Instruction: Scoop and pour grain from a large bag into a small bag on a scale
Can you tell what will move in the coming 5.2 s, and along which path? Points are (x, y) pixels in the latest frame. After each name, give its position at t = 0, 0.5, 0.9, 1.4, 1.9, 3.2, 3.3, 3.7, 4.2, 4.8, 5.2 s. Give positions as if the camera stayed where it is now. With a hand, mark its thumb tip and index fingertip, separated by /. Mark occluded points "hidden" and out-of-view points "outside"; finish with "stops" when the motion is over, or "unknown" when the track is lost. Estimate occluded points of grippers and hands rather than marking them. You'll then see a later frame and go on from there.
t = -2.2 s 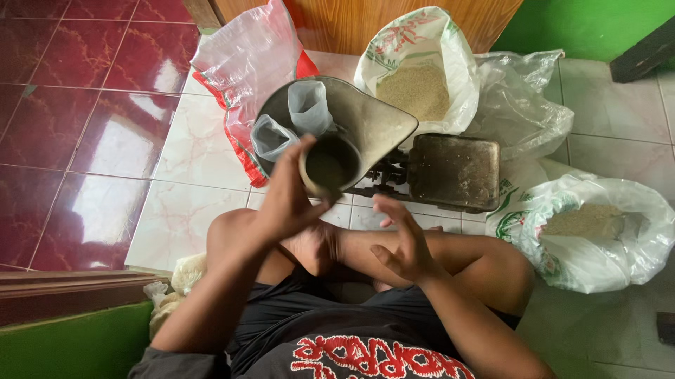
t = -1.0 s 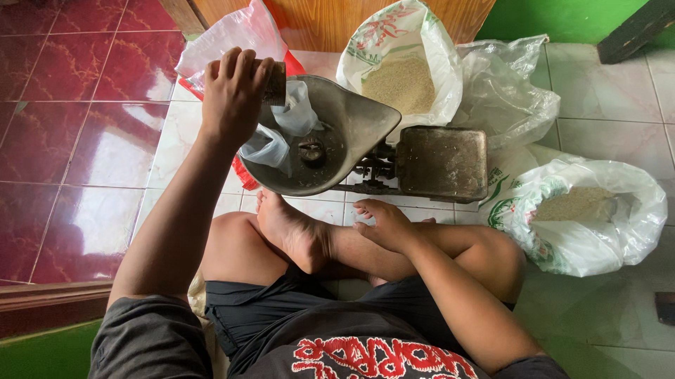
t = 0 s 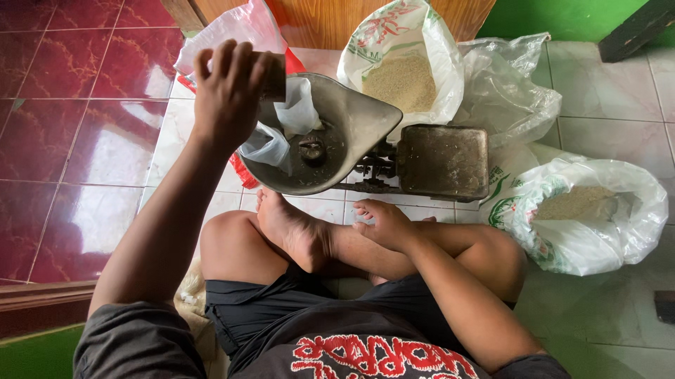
metal scoop cup: (268, 77) (331, 194) (361, 232) (415, 84) (408, 77) (398, 74) (403, 70) (435, 96) (363, 252) (329, 239) (235, 175)
left hand: (254, 81)/(263, 56) (346, 233)/(319, 170) (366, 251)/(350, 206) (340, 234)/(334, 226) (336, 226)/(336, 217) (337, 227)/(329, 226) (338, 228)/(328, 226) (340, 231)/(326, 228) (369, 282)/(350, 221) (356, 269)/(328, 213) (267, 193)/(208, 156)
right hand: (357, 225)/(354, 207) (360, 227)/(359, 210) (379, 239)/(361, 199) (417, 89)/(434, 74) (401, 96)/(412, 65) (399, 75)/(420, 64) (403, 68)/(422, 66) (452, 83)/(448, 92) (367, 233)/(356, 228) (399, 193)/(375, 196) (380, 197)/(372, 202)

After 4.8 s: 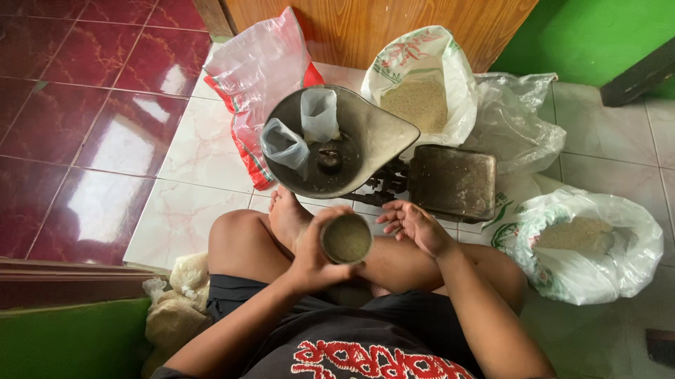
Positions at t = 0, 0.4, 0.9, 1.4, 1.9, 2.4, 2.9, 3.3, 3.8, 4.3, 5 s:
metal scoop cup: (346, 239) (262, 170) (245, 122) (258, 128) (263, 133) (267, 135) (268, 135) (274, 136) (268, 132) (288, 178) (387, 228)
left hand: (370, 270)/(347, 214) (290, 190)/(239, 150) (250, 145)/(226, 106) (250, 152)/(255, 111) (250, 146)/(270, 118) (252, 142)/(277, 120) (248, 145)/(279, 122) (257, 143)/(286, 124) (260, 150)/(267, 111) (310, 197)/(265, 156) (357, 259)/(363, 211)
right hand: (410, 205)/(384, 207) (391, 208)/(381, 212) (383, 218)/(379, 215) (380, 222)/(378, 217) (379, 224)/(378, 216) (378, 225)/(379, 217) (377, 226)/(378, 218) (379, 226)/(378, 218) (378, 228)/(378, 218) (375, 232)/(375, 217) (408, 223)/(391, 206)

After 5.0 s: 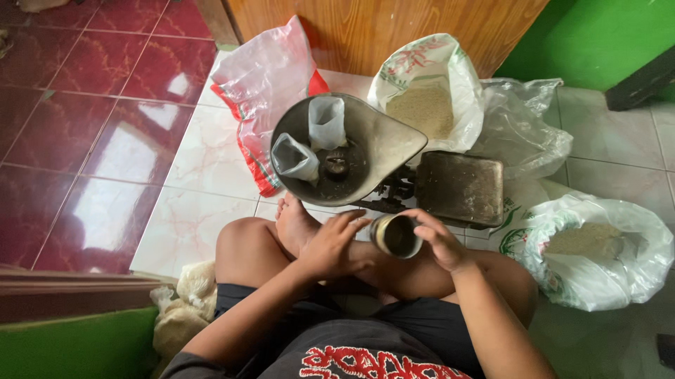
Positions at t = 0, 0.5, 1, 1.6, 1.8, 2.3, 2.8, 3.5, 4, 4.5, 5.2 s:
metal scoop cup: (395, 236) (533, 195) (576, 249) (559, 248) (562, 248) (571, 248) (591, 256) (451, 255) (410, 250) (406, 253) (353, 238)
left hand: (365, 267)/(371, 219) (345, 238)/(339, 228) (343, 235)/(340, 229) (342, 234)/(340, 229) (343, 234)/(343, 227) (340, 233)/(333, 235) (340, 234)/(333, 234) (339, 236)/(340, 224) (344, 240)/(340, 228) (392, 291)/(390, 236) (367, 270)/(343, 207)
right hand: (417, 230)/(399, 214) (561, 208)/(556, 205) (572, 247)/(603, 243) (550, 239)/(585, 219) (547, 248)/(550, 241) (574, 242)/(575, 236) (612, 249)/(610, 253) (467, 241)/(445, 229) (425, 230)/(402, 227) (424, 235)/(402, 229) (428, 225)/(402, 222)

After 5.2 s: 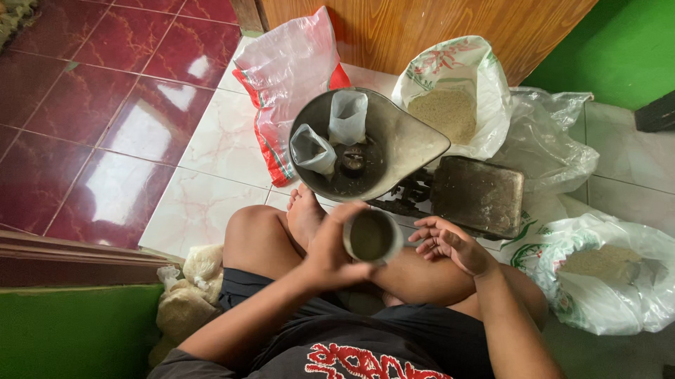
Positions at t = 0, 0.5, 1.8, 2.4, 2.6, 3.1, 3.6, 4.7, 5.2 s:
metal scoop cup: (370, 237) (285, 140) (374, 225) (495, 165) (468, 119) (426, 119) (430, 119) (422, 249) (419, 232)
left hand: (382, 271)/(363, 204) (289, 161)/(274, 115) (370, 257)/(363, 192) (358, 246)/(348, 236) (357, 238)/(350, 233) (354, 230)/(340, 233) (353, 227)/(341, 230) (357, 245)/(347, 238) (369, 266)/(362, 255)
right hand: (445, 231)/(416, 225) (436, 230)/(418, 224) (436, 255)/(412, 228) (520, 169)/(517, 154) (478, 117)/(484, 108) (421, 126)/(433, 112) (436, 118)/(443, 106) (439, 233)/(415, 227) (438, 216)/(423, 213)

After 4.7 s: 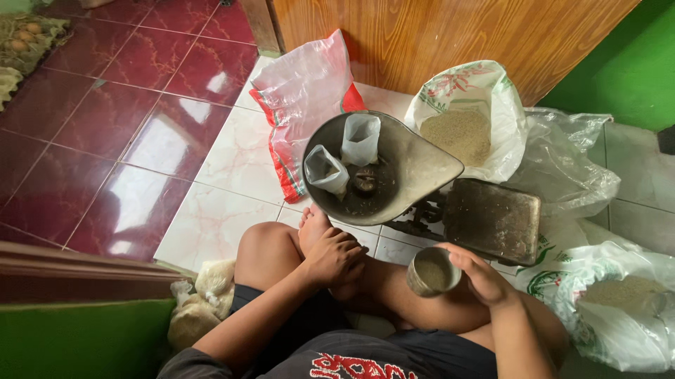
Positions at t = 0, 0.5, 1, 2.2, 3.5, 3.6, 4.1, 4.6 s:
metal scoop cup: (433, 272) (431, 253) (432, 253) (429, 273) (430, 284) stops
left hand: (367, 266)/(357, 257) (380, 287)/(373, 275) stops
right hand: (452, 256)/(426, 249) (450, 237)/(435, 233) (447, 237)/(432, 234) (444, 261)/(420, 249) (442, 267)/(413, 259) stops

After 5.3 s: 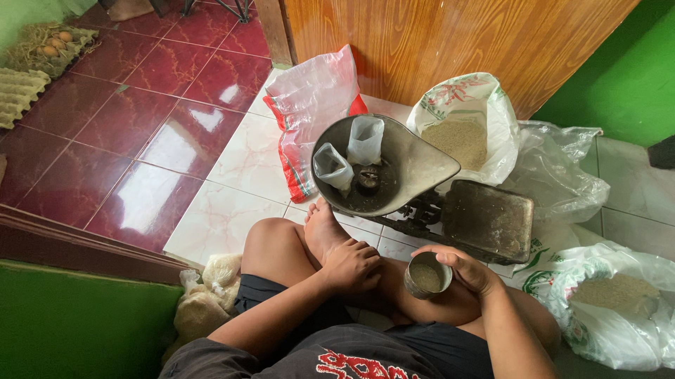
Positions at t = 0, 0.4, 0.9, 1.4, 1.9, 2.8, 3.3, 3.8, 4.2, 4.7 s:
metal scoop cup: (427, 275) (427, 275) (428, 274) (426, 273) (414, 265) (356, 109) (358, 112) (362, 114) (362, 114) (426, 227)
left hand: (379, 277)/(374, 267) (379, 277)/(374, 266) (381, 277)/(373, 266) (381, 281)/(374, 268) (417, 293)/(410, 236) (346, 128)/(350, 90) (351, 113)/(367, 94) (359, 113)/(373, 110) (355, 114)/(375, 104) (424, 252)/(419, 203)
right hand: (437, 258)/(412, 255) (438, 258)/(411, 253) (440, 258)/(413, 253) (442, 256)/(416, 249) (432, 257)/(408, 239) (444, 236)/(422, 232) (436, 241)/(420, 236) (433, 242)/(419, 236) (433, 242)/(419, 238) (426, 272)/(460, 220)

